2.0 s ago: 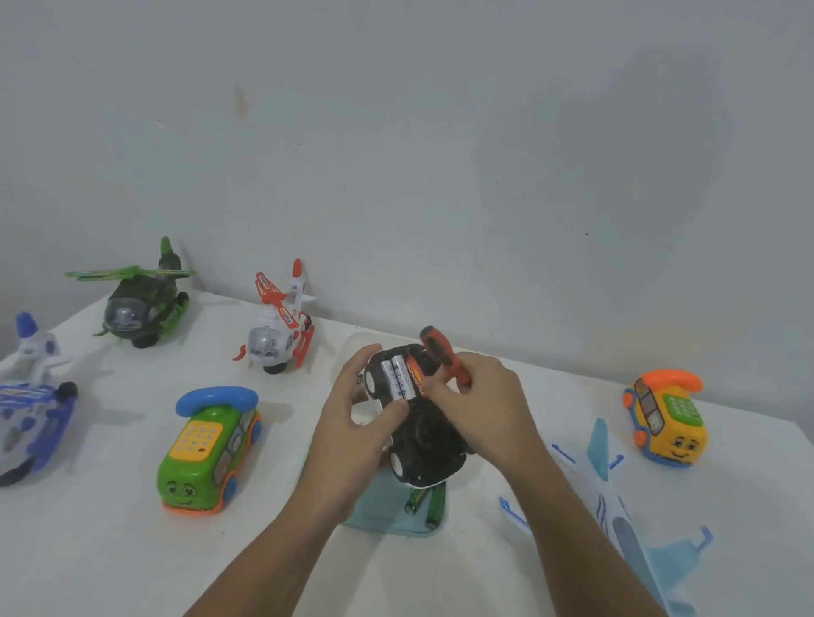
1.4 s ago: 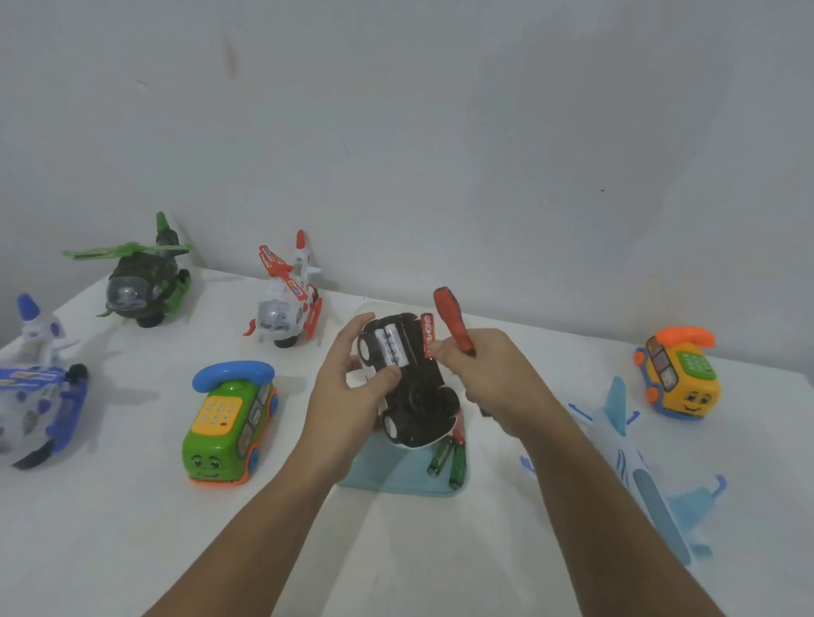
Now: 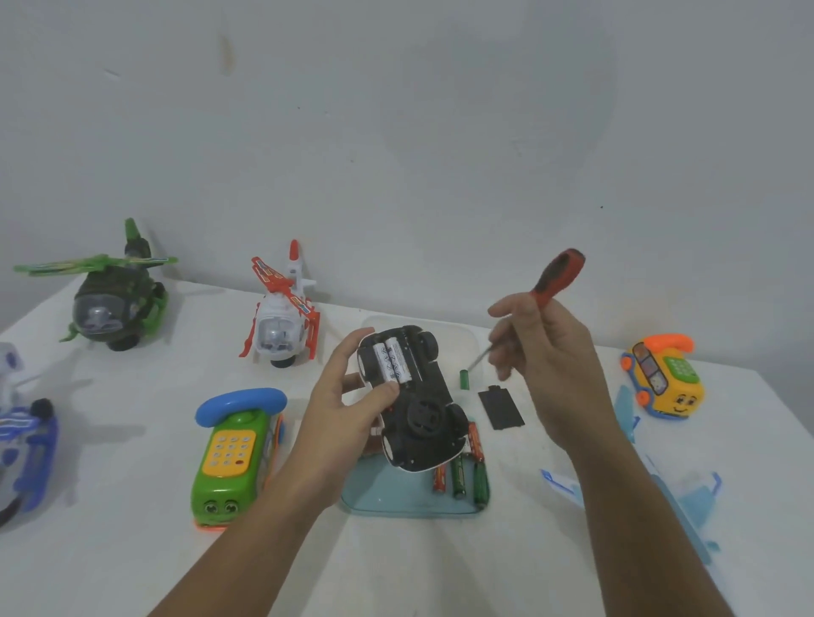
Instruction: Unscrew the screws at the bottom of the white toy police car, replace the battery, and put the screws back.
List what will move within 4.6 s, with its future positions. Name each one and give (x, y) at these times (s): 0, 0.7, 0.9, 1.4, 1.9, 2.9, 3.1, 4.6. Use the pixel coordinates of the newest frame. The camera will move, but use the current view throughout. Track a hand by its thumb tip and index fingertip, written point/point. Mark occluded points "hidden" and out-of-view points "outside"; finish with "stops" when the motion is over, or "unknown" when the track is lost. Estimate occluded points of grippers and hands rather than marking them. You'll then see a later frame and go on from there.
white toy police car with black underside: (412, 398) (426, 407) (425, 408) (423, 403) (423, 399) (421, 414) stops
red-handled screwdriver: (529, 309) (483, 298) (478, 296) (473, 295) (483, 281) (458, 354) (482, 342) (494, 338)
white battery: (398, 360) (414, 365) (414, 366) (411, 362) (414, 356) (422, 385) (434, 376) hidden
white battery: (384, 364) (400, 369) (400, 370) (399, 364) (400, 359) (398, 374) (397, 380) (392, 382)
left hand: (394, 381)/(377, 325) (410, 392)/(400, 328) (409, 393)/(401, 330) (412, 382)/(400, 321) (410, 377)/(404, 320) (407, 393)/(403, 334) (405, 402)/(398, 340) (398, 409)/(392, 342)
right hand: (521, 295)/(489, 314) (450, 306)/(465, 301) (451, 304)/(464, 302) (449, 302)/(458, 302) (463, 290)/(473, 286) (420, 351)/(421, 355) (446, 348)/(444, 344) (457, 352)/(465, 351)

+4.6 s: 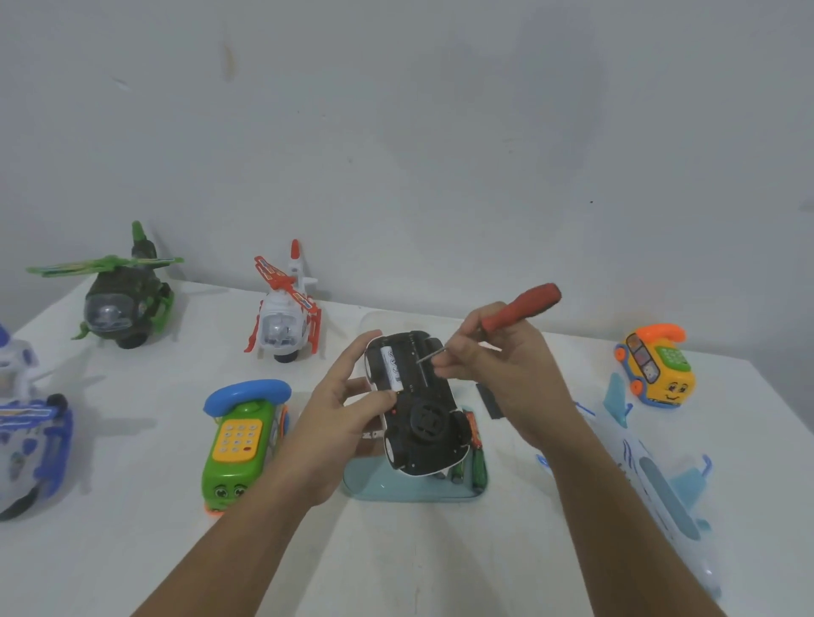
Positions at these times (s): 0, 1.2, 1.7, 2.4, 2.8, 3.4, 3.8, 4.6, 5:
white toy police car with black underside: (417, 402) (420, 389) (419, 399) (402, 392) (398, 391) (396, 393) (395, 393) (386, 389) (370, 382)
red-handled screwdriver: (487, 324) (501, 326) (436, 358) (503, 375) (482, 443) (490, 437) (489, 435) (488, 440) (505, 468)
white battery: (392, 369) (395, 356) (403, 364) (469, 383) (466, 451) (467, 465) stops
left hand: (398, 395)/(392, 331) (398, 382)/(386, 321) (408, 394)/(400, 325) (388, 390)/(371, 325) (385, 390)/(365, 323) (382, 393)/(360, 327) (378, 393)/(358, 327) (368, 387)/(346, 329) (351, 385)/(327, 325)
right hand: (453, 339)/(461, 337) (465, 340)/(468, 334) (411, 353)/(432, 381) (469, 370)/(485, 398) (470, 444)/(484, 463) (470, 430)/(486, 447) (464, 431)/(480, 443) (486, 451)/(481, 421) (409, 355)/(394, 342)

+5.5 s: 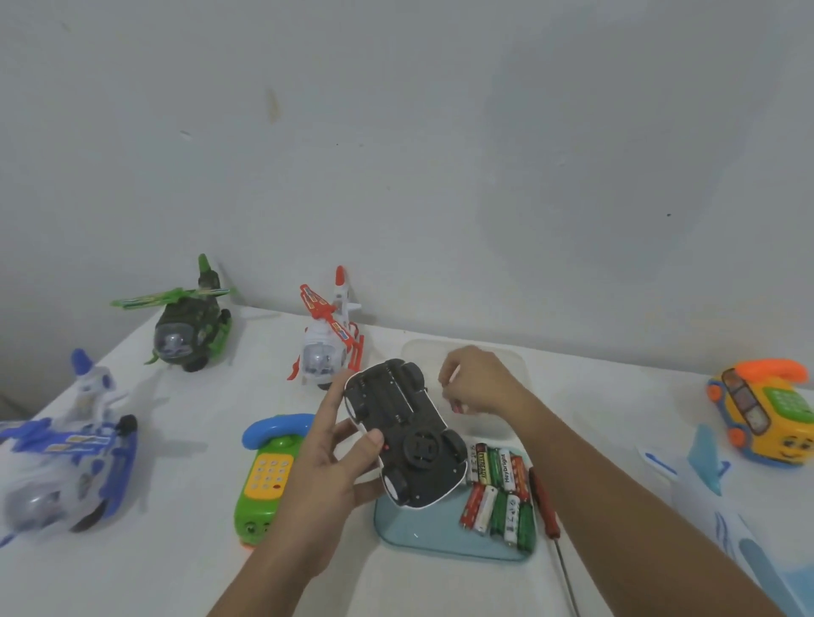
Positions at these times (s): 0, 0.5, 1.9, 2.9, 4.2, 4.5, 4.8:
white toy police car with black underside: (406, 433) (435, 453) (429, 463) (417, 474) (458, 479) stops
purple and red battery: hidden (426, 405) (402, 420) (383, 442) (427, 440) stops
left hand: (384, 432)/(359, 367) (412, 452)/(399, 379) (405, 444)/(400, 389) (382, 459)/(374, 405) (419, 457)/(423, 400) stops
right hand: (457, 390)/(442, 387) (436, 412)/(429, 396) (414, 440)/(390, 428) (437, 394)/(438, 394) (436, 412)/(442, 414) (435, 414)/(434, 408) (433, 423)/(426, 412)

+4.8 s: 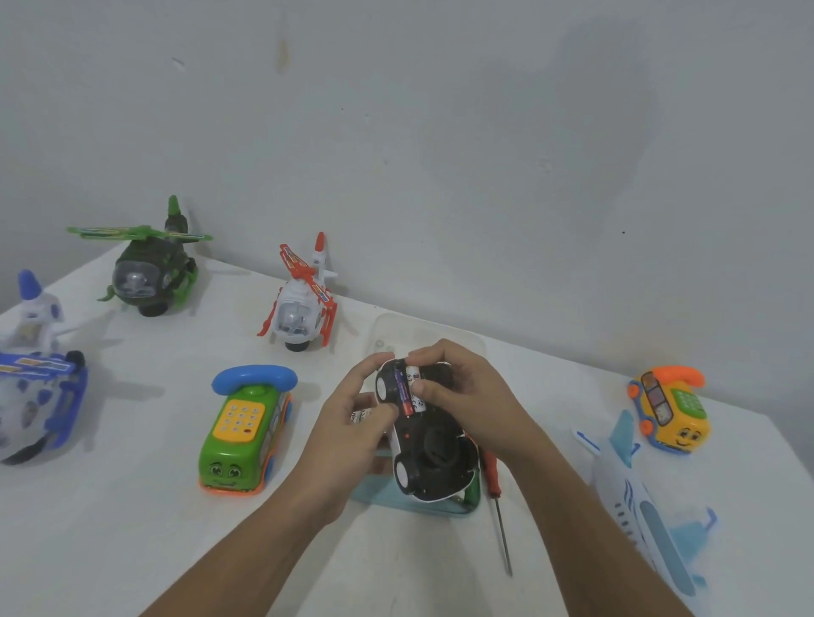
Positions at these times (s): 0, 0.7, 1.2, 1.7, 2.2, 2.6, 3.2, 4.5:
white toy police car with black underside: (427, 430) (421, 425) (374, 437) (376, 436) (393, 431) (406, 430) (411, 423) (418, 425)
purple and red battery: (403, 393) (396, 390) (347, 404) (350, 403) (371, 397) (388, 397) (389, 389) (393, 391)
white battery with black lettering: (416, 391) (409, 387) (359, 399) (363, 398) (381, 392) (400, 392) (400, 384) (404, 387)
black and silver battery: hidden hidden (382, 365) (400, 351) (436, 368) (411, 386) stops
black battery cover: (507, 407) (507, 407) (507, 407) (507, 407) (507, 407) (507, 407) hidden (512, 429)
left hand: (394, 406)/(405, 353) (387, 405)/(400, 354) (341, 419)/(345, 369) (341, 417)/(347, 368) (363, 410)/(366, 358) (382, 413)/(389, 361) (381, 402)/(390, 348) (384, 405)/(392, 357)
right hand: (410, 382)/(408, 369) (403, 375)/(410, 355) (385, 355)/(393, 361) (403, 338)/(411, 336) (440, 377)/(435, 346) (412, 393)/(414, 394) (418, 393)/(435, 381) (514, 405)/(507, 405)

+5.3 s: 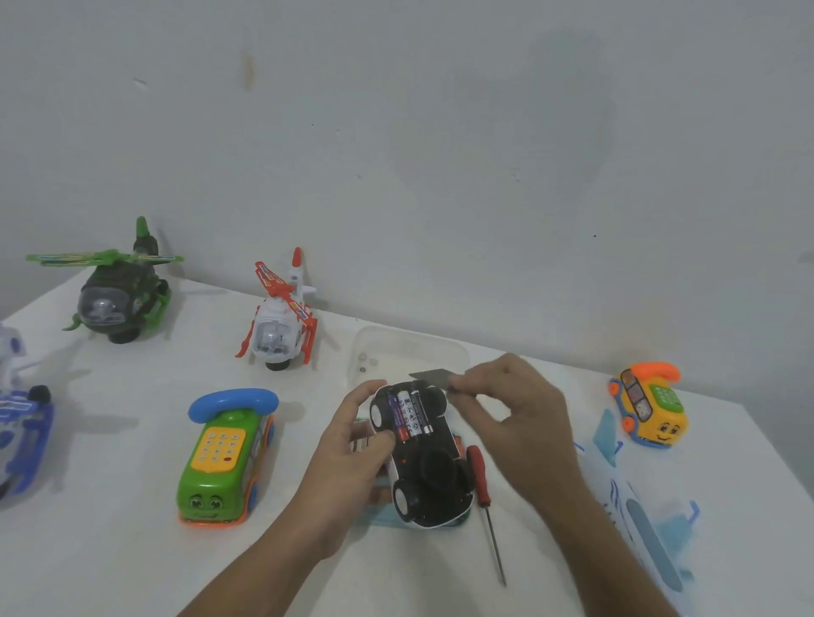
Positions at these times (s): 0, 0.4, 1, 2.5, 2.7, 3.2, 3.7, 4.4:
white toy police car with black underside: (422, 453) (418, 452) (421, 453) (425, 439) (421, 438) (425, 439) (433, 439) (433, 431)
red-handled screwdriver: (486, 506) (486, 506) (486, 506) (486, 506) (486, 506) (496, 501) (503, 388) (497, 403)
black battery cover: (436, 378) (416, 403) (418, 403) (413, 403) (410, 403) (417, 404) (426, 404) (427, 397)
left hand: (391, 431)/(395, 381) (396, 426)/(401, 379) (396, 427)/(402, 375) (399, 425)/(396, 375) (393, 423)/(392, 373) (399, 425)/(397, 372) (409, 422)/(403, 369) (408, 415)/(402, 364)
right hand: (455, 392)/(449, 382) (430, 420)/(424, 413) (432, 428)/(426, 414) (483, 404)/(468, 396) (497, 460)/(484, 452) (499, 493)/(491, 422) (488, 377)/(531, 316) (514, 353)/(503, 333)

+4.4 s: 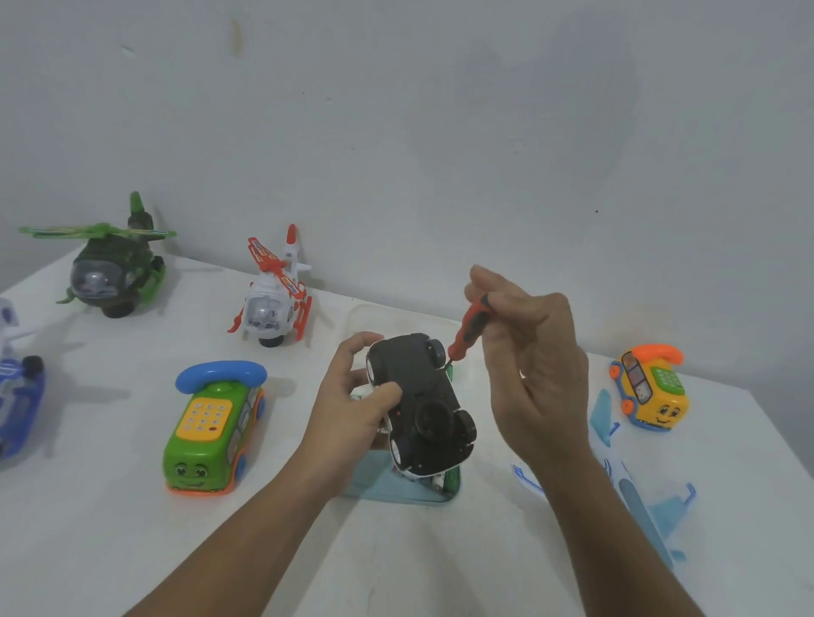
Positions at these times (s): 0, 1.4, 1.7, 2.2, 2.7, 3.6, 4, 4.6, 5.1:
white toy police car with black underside: (420, 405) (491, 374) (485, 372) (484, 369) (482, 369) (465, 390) (424, 406) (413, 422) (411, 396)
red-handled screwdriver: (457, 352) (626, 337) (597, 332) (593, 330) (594, 337) (565, 338) (517, 508) (480, 555) (480, 555)
black battery cover: (411, 368) (482, 343) (476, 341) (473, 338) (473, 338) (457, 357) (422, 371) (411, 387) (414, 360)
left hand: (395, 389)/(389, 337) (465, 363)/(463, 317) (461, 360)/(455, 313) (457, 357)/(454, 311) (456, 358)/(453, 310) (439, 379)/(437, 330) (400, 391)/(400, 340) (402, 404)/(379, 364) (388, 364)/(403, 364)
right hand: (497, 320)/(485, 298) (579, 276)/(585, 285) (580, 282)/(580, 284) (585, 285)/(574, 283) (587, 288)/(570, 275) (570, 302)/(602, 288) (501, 449)/(502, 430) (488, 473)/(488, 447) (387, 416)/(411, 383)

